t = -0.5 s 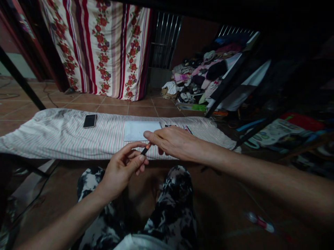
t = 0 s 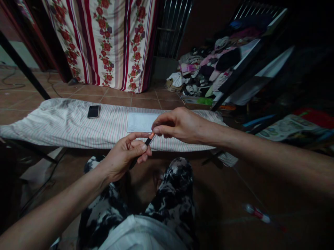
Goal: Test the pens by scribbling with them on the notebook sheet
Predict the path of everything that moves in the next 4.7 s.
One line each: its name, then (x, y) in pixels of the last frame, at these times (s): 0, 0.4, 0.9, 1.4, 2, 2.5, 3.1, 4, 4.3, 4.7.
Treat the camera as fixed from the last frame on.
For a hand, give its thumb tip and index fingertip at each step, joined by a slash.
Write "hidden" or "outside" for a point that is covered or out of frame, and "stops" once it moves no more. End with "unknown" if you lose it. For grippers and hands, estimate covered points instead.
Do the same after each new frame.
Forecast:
black pen with orange end: (142, 149) (143, 149) (146, 144) (150, 143) (143, 139) (146, 142) (144, 135) (146, 144) (144, 145) (142, 144)
left hand: (150, 145)/(151, 136) (152, 145)/(152, 136) (154, 139)/(158, 138) (156, 135)/(159, 129) (150, 133)/(154, 130) (153, 137)/(156, 132) (147, 131)/(148, 128) (148, 138)/(157, 139) (146, 140)/(156, 142) (148, 140)/(153, 141)
right hand: (154, 129)/(153, 134) (153, 127)/(158, 133) (149, 117)/(161, 127) (145, 111)/(159, 125) (147, 114)/(150, 120) (154, 120)/(152, 124) (144, 115)/(151, 120) (145, 118)/(150, 125) (142, 120)/(149, 129) (138, 119)/(147, 128)

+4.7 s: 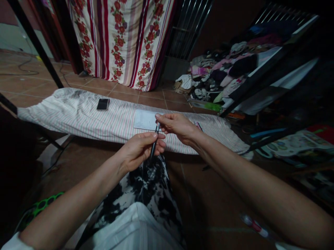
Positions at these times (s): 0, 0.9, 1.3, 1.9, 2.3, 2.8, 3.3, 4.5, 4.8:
black pen with orange end: (154, 140) (158, 135) (156, 137) (154, 136) (147, 121) (149, 108) (151, 107) (161, 128) (166, 126)
left hand: (160, 136)/(166, 138) (166, 135)/(167, 136) (165, 135)/(166, 139) (161, 133)/(164, 138) (148, 119)/(155, 117) (151, 106)/(157, 103) (151, 105)/(159, 102) (164, 129)/(166, 124) (164, 129)/(169, 126)
right hand: (153, 115)/(159, 125) (158, 116)/(159, 121) (159, 116)/(156, 121) (154, 116)/(154, 118) (157, 121)/(155, 120) (153, 134)/(151, 133) (153, 133)/(152, 134) (169, 120)/(168, 115) (173, 118)/(171, 115)

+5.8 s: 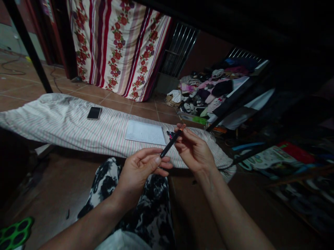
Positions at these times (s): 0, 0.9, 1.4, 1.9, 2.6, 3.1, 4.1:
black pen with orange end: (171, 142) (164, 148) (156, 158) (149, 171) (164, 179) (167, 183) (157, 174)
left hand: (164, 159)/(163, 152) (153, 165)/(150, 161) (149, 171)/(146, 166) (148, 182)/(146, 177) (156, 195)/(157, 190) (155, 203)/(159, 194) (147, 195)/(153, 183)
right hand: (181, 130)/(181, 126) (177, 134)/(173, 131) (166, 148)/(161, 142) (155, 163)/(149, 158) (174, 163)/(167, 160) (179, 167)/(172, 162) (166, 155)/(162, 151)

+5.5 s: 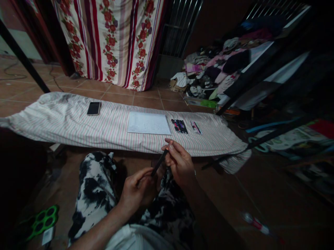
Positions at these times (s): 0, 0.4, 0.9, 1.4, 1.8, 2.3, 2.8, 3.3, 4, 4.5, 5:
black pen with orange end: (160, 160) (158, 158) (159, 157) (153, 157) (151, 159) (146, 163) (147, 161) (151, 160) (150, 139) (150, 142) (149, 139)
left hand: (149, 178)/(154, 171) (146, 173)/(150, 169) (148, 170)/(151, 167) (149, 169)/(149, 167) (149, 171)/(149, 170) (144, 169)/(146, 165) (144, 163)/(147, 159) (148, 167)/(153, 163) (149, 145)/(151, 148) (149, 148)/(152, 150) (147, 144)/(149, 144)
right hand: (169, 146)/(166, 141) (170, 143)/(167, 138) (169, 141)/(167, 137) (160, 145)/(158, 140) (157, 148)/(153, 142) (150, 157)/(144, 153) (150, 160)/(143, 157) (155, 151)/(153, 152) (157, 132)/(156, 132) (156, 132)/(155, 134) (153, 129)/(155, 134)

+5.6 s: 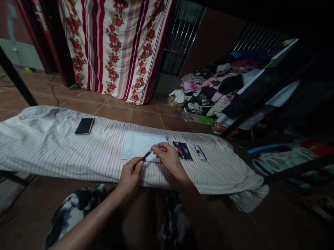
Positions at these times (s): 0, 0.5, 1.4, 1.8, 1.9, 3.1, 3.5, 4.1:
black pen with orange end: (146, 156) (148, 143) (149, 146) (153, 144) stops
left hand: (143, 161)/(146, 161) (146, 148)/(148, 148) (146, 150)/(148, 149) (152, 148)/(154, 150) stops
right hand: (152, 145)/(155, 150) (154, 134)/(155, 136) (153, 138)/(154, 142) (159, 135)/(156, 134) (159, 136)/(158, 134) (157, 139)/(158, 138) (158, 136)/(158, 133) (160, 137)/(161, 134)

